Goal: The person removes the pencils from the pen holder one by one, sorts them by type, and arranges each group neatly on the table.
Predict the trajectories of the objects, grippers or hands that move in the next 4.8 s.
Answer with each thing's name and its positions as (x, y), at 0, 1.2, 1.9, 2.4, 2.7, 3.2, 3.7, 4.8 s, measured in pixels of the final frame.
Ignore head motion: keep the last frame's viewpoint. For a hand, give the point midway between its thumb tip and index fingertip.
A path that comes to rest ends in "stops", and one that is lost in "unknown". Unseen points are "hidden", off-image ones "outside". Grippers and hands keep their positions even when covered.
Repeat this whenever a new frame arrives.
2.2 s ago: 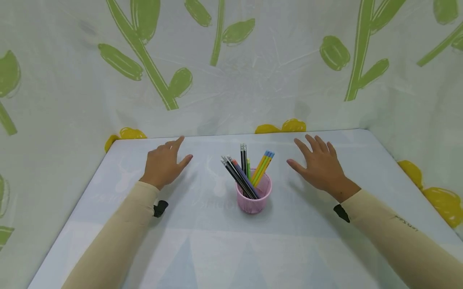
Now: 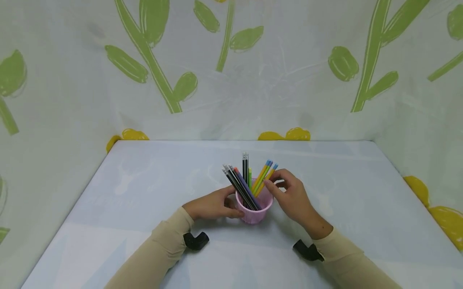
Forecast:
orange pencil with blue eraser: (265, 182) (275, 176) (294, 172) (291, 175) (289, 174) (285, 175) (283, 181) (278, 196)
right hand: (266, 182) (279, 171) (300, 162) (294, 160) (291, 161) (285, 162) (280, 169) (274, 184)

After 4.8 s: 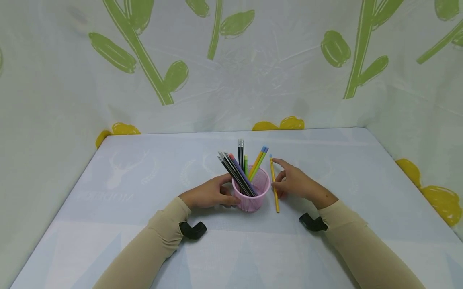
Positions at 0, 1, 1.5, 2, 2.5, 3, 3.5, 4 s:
lime green pencil with blue eraser: (258, 166) (258, 166) (258, 166) (258, 166) (258, 166) (259, 168) (263, 167) (274, 158)
right hand: (271, 173) (267, 181) (266, 177) (264, 166) (258, 168) (260, 169) (265, 165) (278, 152)

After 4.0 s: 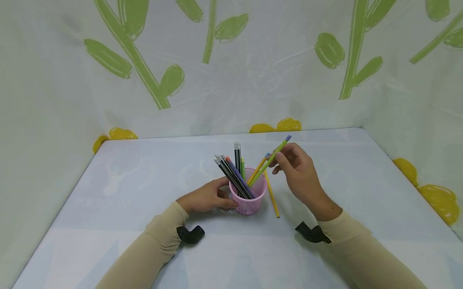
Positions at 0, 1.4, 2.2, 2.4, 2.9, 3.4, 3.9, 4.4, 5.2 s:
lime green pencil with blue eraser: (270, 161) (281, 163) (277, 169) (278, 170) (276, 175) (275, 180) (274, 186) (276, 189) (273, 190)
right hand: (274, 154) (281, 148) (274, 156) (273, 157) (272, 161) (270, 167) (268, 174) (267, 178) (266, 181)

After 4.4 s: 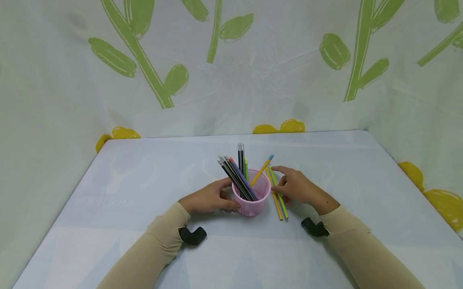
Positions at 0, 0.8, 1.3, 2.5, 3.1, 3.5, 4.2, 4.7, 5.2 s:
right hand: (270, 180) (269, 183) (268, 185) (262, 171) (262, 176) (263, 173) stops

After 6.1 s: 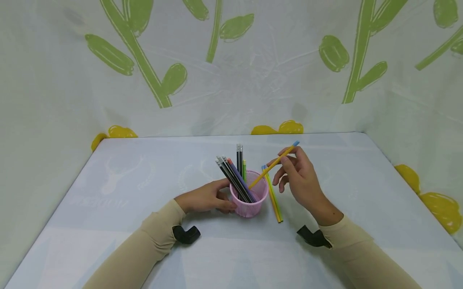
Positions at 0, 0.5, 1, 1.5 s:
orange pencil with blue eraser: (273, 165) (283, 162) (296, 159) (286, 170)
right hand: (279, 156) (289, 150) (299, 144) (285, 154)

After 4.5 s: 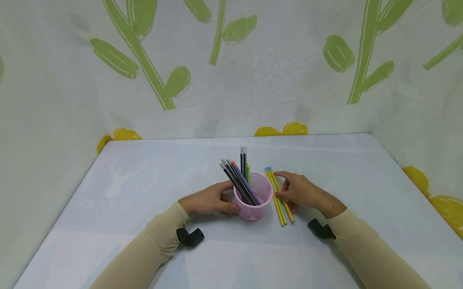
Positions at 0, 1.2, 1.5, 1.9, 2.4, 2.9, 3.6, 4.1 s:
purple pencil with pink eraser: (245, 182) (245, 182) (245, 182) (245, 182) (244, 182) (244, 184) (246, 183) (258, 174)
right hand: (273, 186) (260, 170) (251, 175) (246, 182) (244, 184) (242, 187) (246, 185) (257, 176)

